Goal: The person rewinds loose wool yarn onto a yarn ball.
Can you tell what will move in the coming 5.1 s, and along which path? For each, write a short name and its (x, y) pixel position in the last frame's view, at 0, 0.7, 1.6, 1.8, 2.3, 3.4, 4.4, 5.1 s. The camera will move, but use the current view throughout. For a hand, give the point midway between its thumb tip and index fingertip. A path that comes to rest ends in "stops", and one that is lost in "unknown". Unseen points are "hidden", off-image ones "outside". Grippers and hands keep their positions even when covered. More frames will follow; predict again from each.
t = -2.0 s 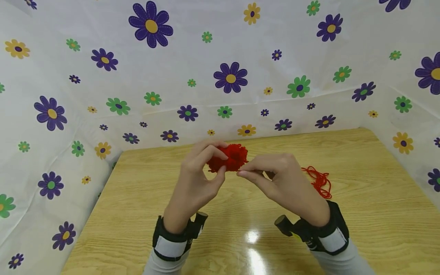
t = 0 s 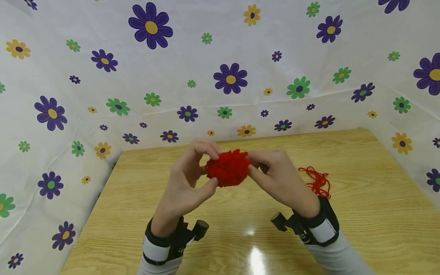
red yarn ball: (228, 168) (224, 167) (215, 149) (218, 149) (229, 154) (237, 174) (232, 173) (221, 155)
loose red yarn strand: (317, 183) (318, 182) (316, 182) (314, 182) (311, 179) hidden (286, 198) (274, 204)
left hand: (212, 167) (214, 164) (207, 151) (211, 152) (223, 156) (228, 171) (223, 166) (210, 150)
right hand: (236, 163) (232, 164) (223, 178) (222, 181) (229, 177) (242, 158) (237, 157) (230, 169)

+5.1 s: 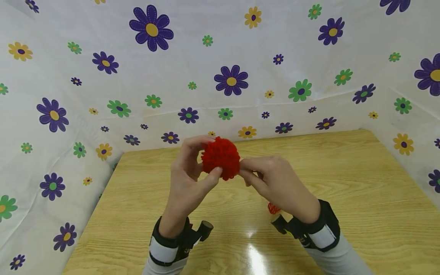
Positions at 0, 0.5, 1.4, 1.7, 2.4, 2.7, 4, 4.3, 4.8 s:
red yarn ball: (221, 158) (220, 158) (231, 164) (236, 171) (237, 183) (235, 184) (222, 159) (221, 158) (229, 165)
loose red yarn strand: (274, 208) (261, 222) (266, 216) (267, 214) (263, 218) (263, 218) (268, 217) (268, 220) (268, 221)
left hand: (210, 153) (213, 154) (230, 163) (233, 169) (233, 180) (229, 182) (211, 151) (214, 152) (225, 158)
right hand: (230, 172) (228, 180) (238, 172) (245, 162) (242, 162) (240, 163) (232, 176) stops

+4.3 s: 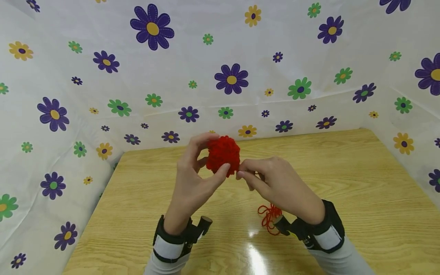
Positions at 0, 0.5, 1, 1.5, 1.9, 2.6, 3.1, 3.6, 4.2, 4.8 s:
red yarn ball: (223, 156) (231, 162) (235, 173) (239, 188) (241, 188) (238, 180) (233, 175) (230, 177) (224, 159) (224, 153)
left hand: (216, 150) (226, 155) (235, 171) (236, 185) (235, 179) (232, 176) (230, 172) (229, 172) (215, 153) (217, 148)
right hand: (232, 175) (234, 174) (236, 172) (242, 165) (245, 160) (246, 157) (246, 158) (243, 160) (231, 176) (225, 185)

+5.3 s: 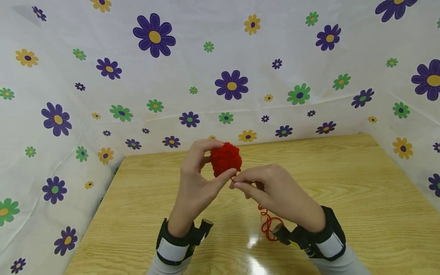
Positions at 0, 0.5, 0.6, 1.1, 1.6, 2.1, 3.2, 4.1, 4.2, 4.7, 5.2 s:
red yarn ball: (225, 160) (228, 167) (229, 168) (236, 181) (240, 188) (240, 192) (239, 188) (223, 165) (222, 164) (226, 165) (227, 165)
left hand: (222, 157) (225, 163) (226, 164) (234, 177) (238, 183) (238, 185) (228, 182) (210, 162) (210, 162) (217, 164) (223, 165)
right hand: (229, 185) (236, 178) (237, 176) (238, 175) (241, 171) (243, 171) (240, 167) (234, 177) (233, 178) (232, 181) (232, 182)

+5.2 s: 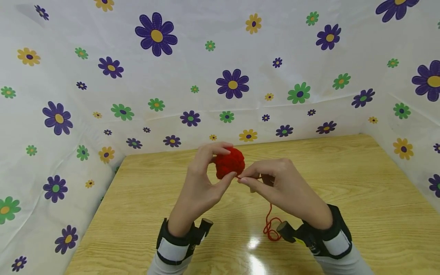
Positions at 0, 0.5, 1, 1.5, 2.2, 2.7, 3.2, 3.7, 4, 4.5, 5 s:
red yarn ball: (229, 163) (230, 164) (239, 177) (243, 190) (241, 180) (238, 174) (232, 166) (228, 160) (227, 159) (228, 159) (230, 164)
loose red yarn strand: (272, 225) (284, 221) (280, 216) (279, 217) (275, 217) stops
left hand: (225, 163) (229, 163) (237, 176) (236, 186) (229, 180) (225, 176) (219, 167) (215, 163) (216, 162) (218, 162) (222, 165)
right hand: (234, 179) (241, 172) (247, 164) (246, 163) (245, 161) (242, 166) (242, 169) (238, 170) (237, 171) (237, 174) (236, 177)

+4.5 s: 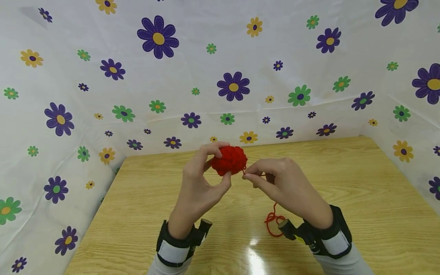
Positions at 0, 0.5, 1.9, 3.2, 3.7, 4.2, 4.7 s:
red yarn ball: (229, 160) (230, 166) (242, 189) (228, 162) (224, 155) (225, 157) (227, 160)
left hand: (219, 164) (222, 167) (234, 189) (214, 162) (215, 158) (220, 159) (225, 164)
right hand: (237, 176) (236, 179) (245, 167) (238, 175) (235, 182) (235, 182) (242, 176)

